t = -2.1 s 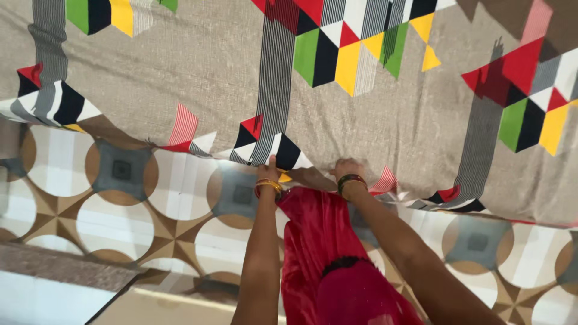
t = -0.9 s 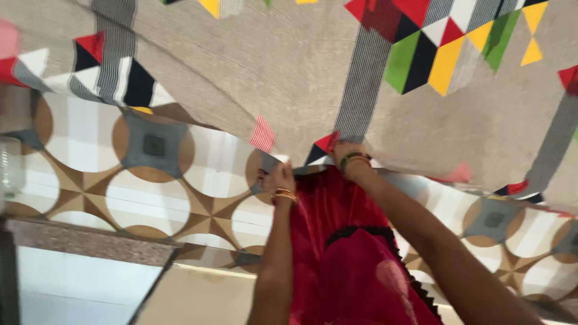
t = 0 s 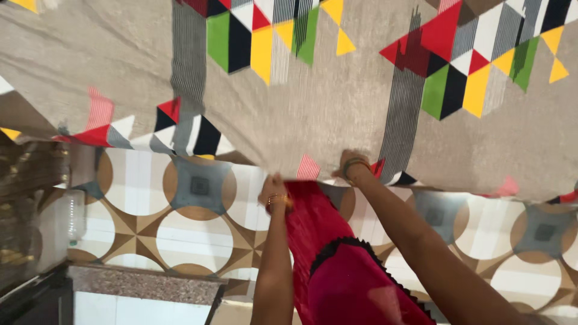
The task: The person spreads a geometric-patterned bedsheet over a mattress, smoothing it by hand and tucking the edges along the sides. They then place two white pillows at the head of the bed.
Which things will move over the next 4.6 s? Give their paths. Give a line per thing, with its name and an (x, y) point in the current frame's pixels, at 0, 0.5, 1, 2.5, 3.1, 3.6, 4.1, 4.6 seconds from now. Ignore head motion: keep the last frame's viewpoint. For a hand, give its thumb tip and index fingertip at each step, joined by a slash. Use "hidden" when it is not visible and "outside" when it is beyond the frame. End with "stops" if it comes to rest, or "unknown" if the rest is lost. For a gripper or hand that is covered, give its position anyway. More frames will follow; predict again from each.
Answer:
geometric-patterned bedsheet: (316, 86) (296, 31) (267, 26) (8, 26) (19, 17) (2, 4) outside outside
left hand: (277, 173)/(275, 182) (224, 113)/(223, 137) (182, 112)/(188, 128) outside outside outside outside outside
right hand: (332, 176)/(348, 162) (316, 145)/(338, 126) (289, 137)/(314, 136) outside/(16, 106) outside/(15, 102) outside/(17, 97) outside outside

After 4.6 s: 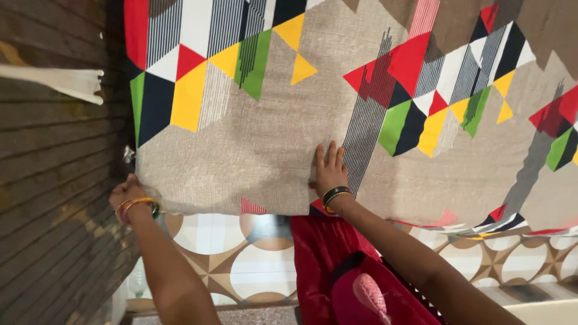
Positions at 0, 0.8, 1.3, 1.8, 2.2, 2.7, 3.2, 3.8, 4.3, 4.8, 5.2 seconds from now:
geometric-patterned bedsheet: (352, 108) (426, 134) (482, 172) (445, 194) (416, 215) (325, 205) (316, 206) (299, 205) (267, 195) (260, 185) (254, 178)
left hand: (133, 176)/(133, 185) (361, 194)/(358, 195) (417, 214)/(386, 207) (405, 217)/(385, 218) (383, 237)/(362, 237) (277, 250)/(277, 240) (266, 247)/(260, 226) (256, 231)/(257, 217) (216, 234)/(214, 221) (170, 213)/(175, 208) (123, 200)/(140, 201)
right hand: (310, 184)/(321, 145) (381, 174)/(382, 150) (516, 218)/(536, 205) (506, 283)/(506, 272) (427, 257)/(422, 245) (338, 247)/(341, 232) (337, 249)/(335, 231) (330, 246)/(333, 233) (312, 236)/(320, 227) (306, 228)/(317, 221) (296, 226)/(311, 224)

